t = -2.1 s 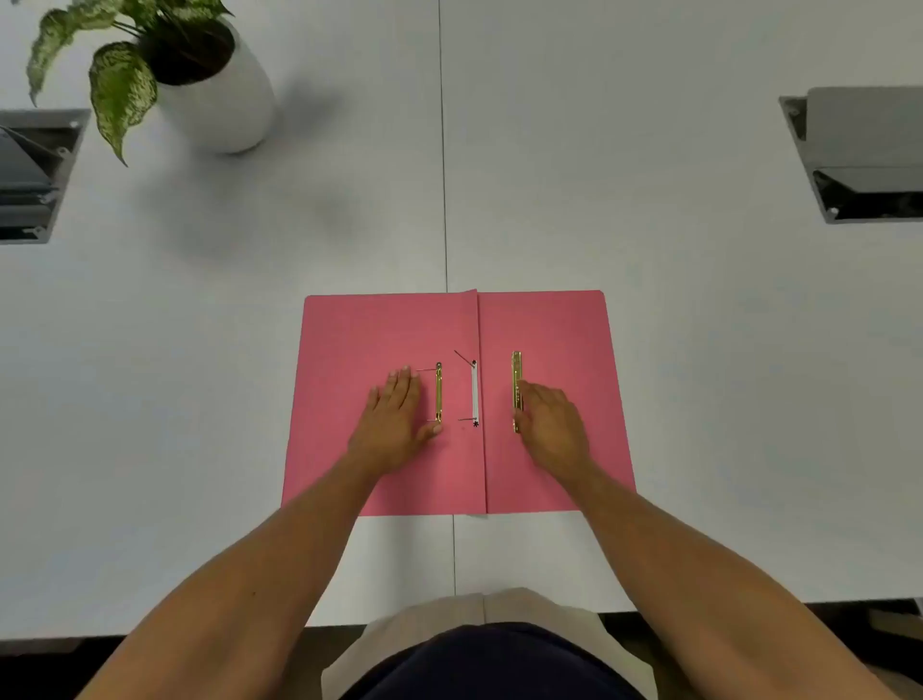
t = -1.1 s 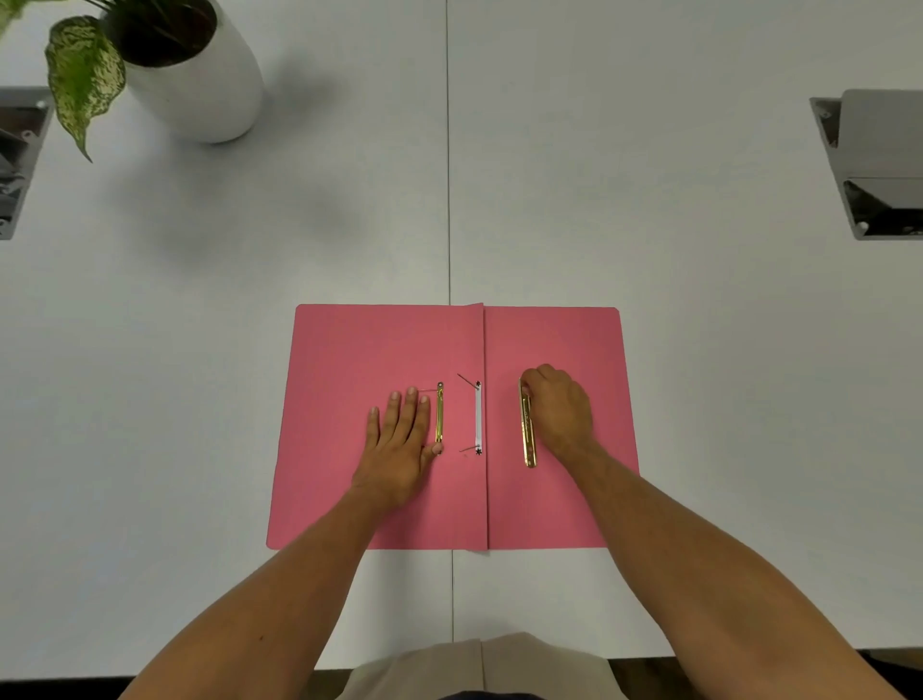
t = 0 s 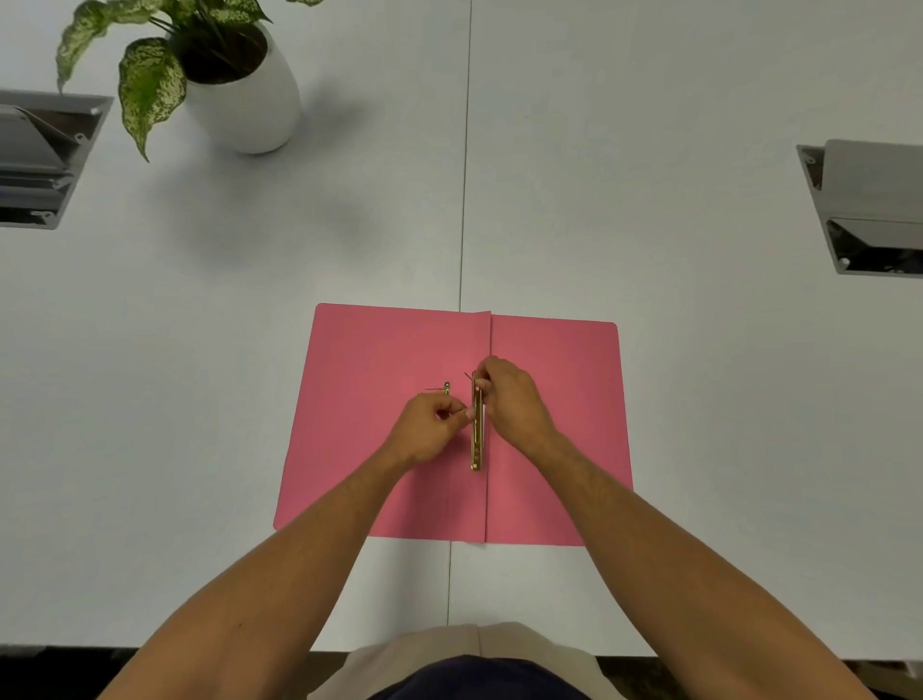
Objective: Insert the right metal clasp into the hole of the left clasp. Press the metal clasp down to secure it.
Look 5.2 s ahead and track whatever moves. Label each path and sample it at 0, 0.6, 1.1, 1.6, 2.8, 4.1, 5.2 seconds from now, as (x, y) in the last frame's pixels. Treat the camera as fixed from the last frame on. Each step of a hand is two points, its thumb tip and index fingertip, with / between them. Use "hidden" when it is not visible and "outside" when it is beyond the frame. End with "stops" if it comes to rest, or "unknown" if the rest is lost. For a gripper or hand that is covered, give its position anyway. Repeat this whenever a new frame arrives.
left hand: (471, 412)/(470, 425) (461, 416)/(464, 423) (464, 450)/(468, 440) (471, 446)/(480, 442) (470, 450)/(477, 441) (482, 401)/(495, 388) (489, 399)/(493, 389)
right hand: (487, 383)/(480, 388) (473, 415)/(478, 408) (475, 406)/(479, 401) (485, 407)/(490, 403) stops

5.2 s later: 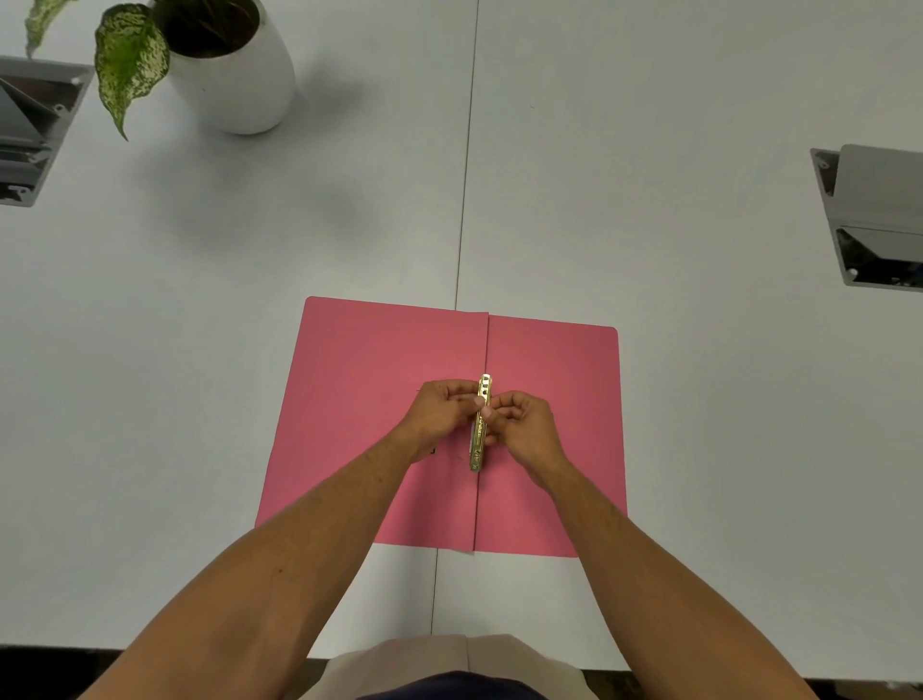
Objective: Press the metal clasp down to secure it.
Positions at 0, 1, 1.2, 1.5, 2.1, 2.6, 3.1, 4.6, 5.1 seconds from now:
left hand: (482, 404)/(487, 393) (482, 405)/(480, 393) (476, 409)/(477, 394) (466, 409)/(471, 396) (458, 409)/(472, 403) (470, 423)/(469, 399) (470, 424)/(464, 402) (468, 420)/(466, 410) (470, 423)/(467, 413)
right hand: (480, 408)/(484, 411) (481, 411)/(486, 412) (479, 414)/(485, 414) (471, 409)/(480, 409) (472, 409)/(483, 410) (476, 412)/(485, 411) (485, 394)/(479, 391) (477, 382)/(484, 377) (480, 393)/(479, 384)

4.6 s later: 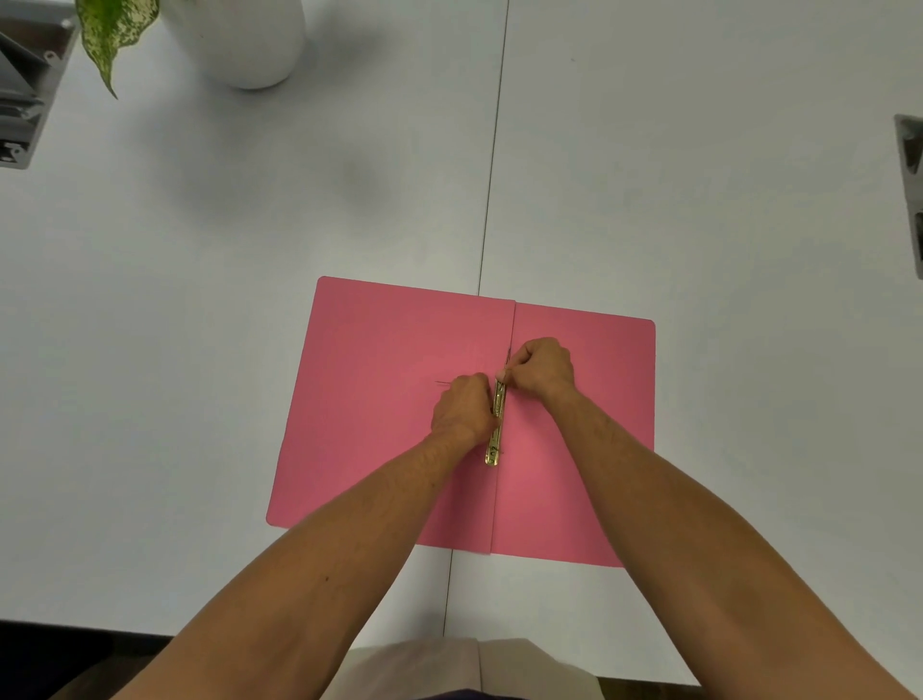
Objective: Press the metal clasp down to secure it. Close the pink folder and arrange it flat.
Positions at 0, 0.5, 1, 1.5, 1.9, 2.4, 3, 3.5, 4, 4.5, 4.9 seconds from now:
left hand: (488, 417)/(486, 405) (490, 420)/(487, 408) (498, 417)/(489, 408) (491, 423)/(489, 412) (491, 424)/(490, 412) (489, 424)/(490, 414) (492, 425)/(490, 412) (492, 425)/(489, 412) (490, 422)/(489, 414) (438, 410)/(439, 392) (371, 418)/(302, 389)
right hand: (499, 375)/(507, 371) (502, 387)/(501, 377) (503, 416)/(509, 407) (507, 458)/(498, 452) (496, 462)/(495, 456) (492, 466)/(486, 466) (504, 466)/(490, 455) (491, 473)/(492, 479) (500, 478)/(494, 477) (522, 487)/(498, 428) (525, 485)/(497, 428)

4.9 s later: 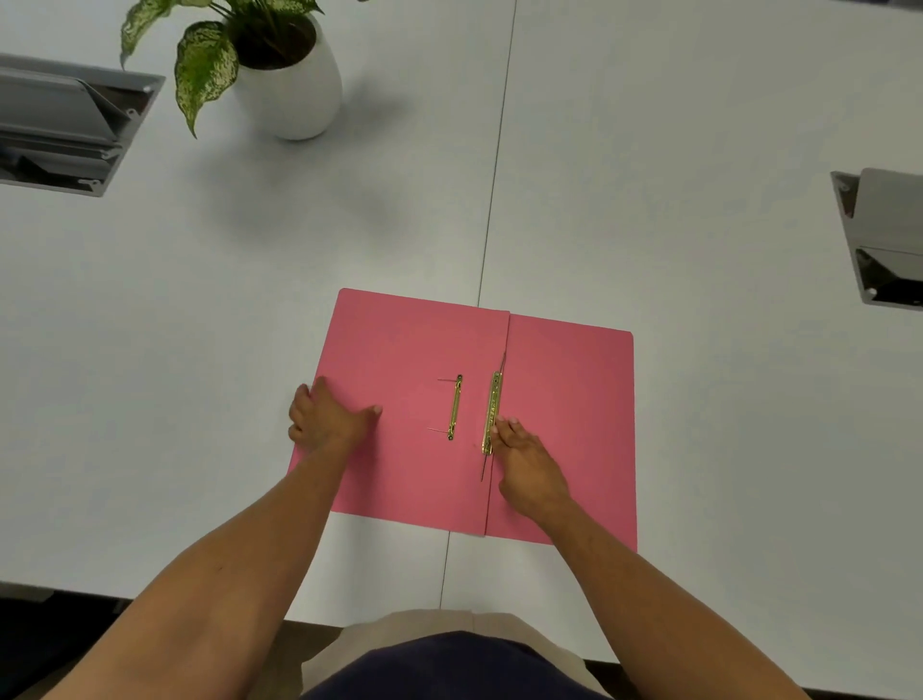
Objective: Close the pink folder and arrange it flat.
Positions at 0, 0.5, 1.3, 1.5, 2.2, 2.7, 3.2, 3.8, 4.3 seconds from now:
pink paper folder: (473, 414) (492, 415) (494, 391) (514, 396) (540, 414) (525, 412) (492, 386) (432, 271) (418, 223)
gold metal clasp bar: (492, 413) (510, 412) (477, 388) (474, 382) hidden hidden hidden hidden hidden
left hand: (381, 408)/(321, 382) (388, 413)/(328, 376) (420, 307)/(411, 313) (492, 292)/(467, 321) (478, 411)/(447, 387) (462, 408)/(462, 402) (424, 380)/(425, 371) (364, 268)/(364, 247) (356, 220)/(361, 199)
right hand: (518, 471)/(493, 420) (531, 464)/(511, 421) (466, 426)/(471, 395) (463, 401)/(460, 389) (598, 422)/(610, 404) (569, 436)/(602, 408) (551, 411)/(555, 400) (491, 272)/(497, 275) (477, 230)/(484, 226)

